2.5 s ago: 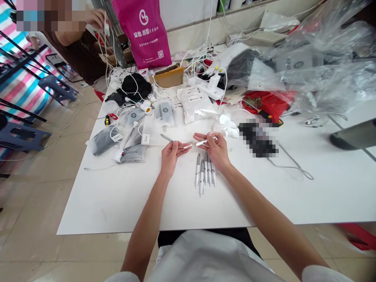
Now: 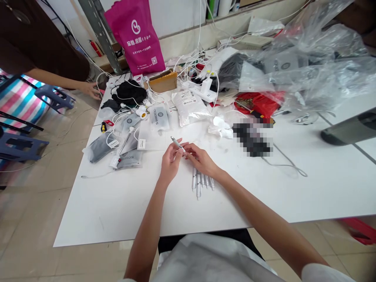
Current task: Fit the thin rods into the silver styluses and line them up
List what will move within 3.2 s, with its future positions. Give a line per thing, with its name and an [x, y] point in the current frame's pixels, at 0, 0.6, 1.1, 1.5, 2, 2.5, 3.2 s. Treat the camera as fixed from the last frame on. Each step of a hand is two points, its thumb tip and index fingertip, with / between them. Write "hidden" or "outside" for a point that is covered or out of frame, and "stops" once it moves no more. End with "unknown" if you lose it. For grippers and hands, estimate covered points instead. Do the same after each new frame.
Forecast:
left hand: [183, 149]/[184, 141] [182, 150]/[184, 146] [180, 149]/[177, 143] [179, 150]/[179, 144] [171, 147]/[172, 140] [172, 146]/[171, 142] [173, 148]/[175, 150]
right hand: [185, 153]/[182, 152] [183, 156]/[183, 154] [185, 153]/[186, 157] [184, 154]/[186, 159] [185, 153]/[186, 155] [184, 155]/[186, 155] [182, 155]/[182, 161]

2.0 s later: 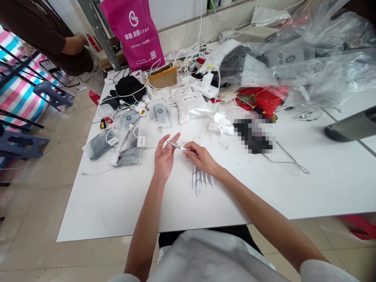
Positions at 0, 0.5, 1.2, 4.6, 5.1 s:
silver and white stylus pen: [180, 147] [182, 149] [179, 150] [206, 167] [218, 163]
left hand: [171, 144]/[171, 137] [172, 144]/[170, 139] [172, 145]/[175, 147] unknown
right hand: [185, 151]/[186, 153] [184, 152]/[186, 152] [182, 153]/[182, 158] [198, 176]/[198, 184] [214, 185]/[211, 166]

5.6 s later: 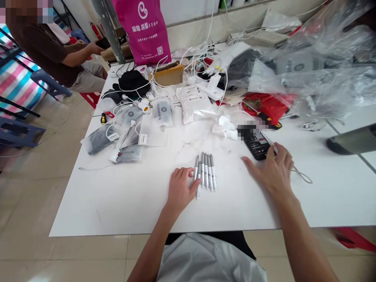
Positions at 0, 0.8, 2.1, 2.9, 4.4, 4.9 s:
silver and white stylus pen: [196, 168] [194, 173] [182, 151] [183, 147] [174, 154] [174, 152]
left hand: [198, 179]/[195, 173] [192, 179]/[192, 174] [185, 152]/[189, 148] [186, 151]/[189, 146] [166, 145]/[173, 147] [165, 143]/[170, 146]
right hand: [245, 158]/[266, 144] [254, 157]/[268, 148] [240, 139]/[258, 126] [238, 136]/[255, 125] [256, 146]/[270, 135] [250, 157]/[260, 151]

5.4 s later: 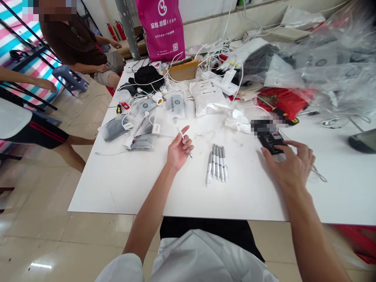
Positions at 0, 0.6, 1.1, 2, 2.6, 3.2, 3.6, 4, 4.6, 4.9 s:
silver and white stylus pen: [184, 141] [178, 148] [173, 147] [184, 140] [188, 135] [198, 143] [208, 148] [209, 147] [208, 145] [207, 144]
left hand: [181, 132]/[188, 128] [162, 131]/[171, 150] [156, 132]/[166, 148] [182, 133]/[185, 128] [185, 134]/[184, 128] [199, 148]/[209, 140] [204, 150]/[205, 148] [205, 149]/[204, 147] [204, 146]/[201, 146] [204, 146]/[201, 143]
right hand: [264, 150]/[274, 148] [266, 149]/[275, 148] [271, 147]/[276, 154] [259, 142]/[283, 135] [254, 135]/[275, 130] [224, 141]/[225, 130] [215, 147]/[213, 151] [217, 147]/[214, 149] [218, 146]/[213, 146] [219, 147]/[212, 145]

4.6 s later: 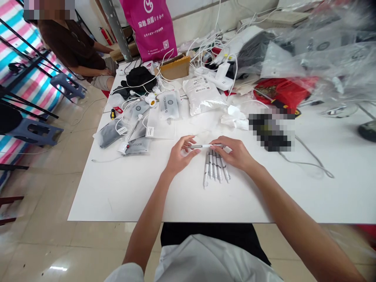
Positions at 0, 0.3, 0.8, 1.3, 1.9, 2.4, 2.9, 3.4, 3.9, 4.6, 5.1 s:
silver and white stylus pen: [203, 146] [202, 145] [200, 145] [189, 138] [190, 141] [188, 140] [187, 141] [195, 142] [193, 143] [179, 138] [181, 137]
left hand: [198, 148]/[196, 147] [198, 147]/[195, 144] [192, 140]/[190, 154] [184, 136]/[181, 141] [185, 137]/[183, 141] [182, 136]/[181, 140] [183, 136]/[182, 140] [196, 144]/[195, 141] [196, 143]/[196, 142] [182, 137]/[181, 135] [184, 137]/[183, 134]
right hand: [213, 147]/[209, 146] [213, 147]/[207, 145] [212, 148]/[208, 143] [218, 142]/[212, 140] [216, 144]/[211, 142] [216, 144]/[211, 143] [215, 144]/[211, 143] [212, 147]/[207, 145] [205, 152]/[206, 145] [211, 148]/[206, 145] [209, 149]/[206, 146]

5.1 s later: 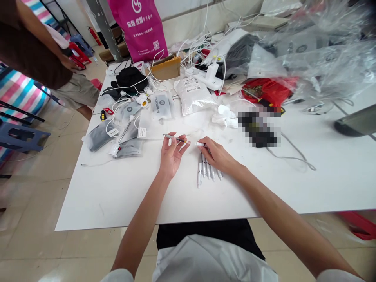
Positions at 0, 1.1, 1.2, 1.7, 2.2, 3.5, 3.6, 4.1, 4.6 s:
silver and white stylus pen: [173, 138] [177, 139] [176, 138] [179, 140] [175, 140] [186, 143] [186, 142] [186, 142] [182, 141]
left hand: [176, 137]/[175, 135] [182, 138]/[182, 139] [182, 138]/[182, 139] [188, 143]/[187, 141] [184, 141]/[183, 140] [186, 142]/[187, 141] [187, 142]/[187, 142] [186, 143]/[186, 140] [182, 141]/[183, 139]
right hand: [201, 148]/[198, 145] [204, 145]/[198, 143] [203, 146]/[196, 143] [199, 149]/[200, 150] [200, 149]/[200, 149] [202, 145]/[203, 139] [202, 145]/[203, 139] [200, 146]/[199, 143] [201, 147]/[199, 144]

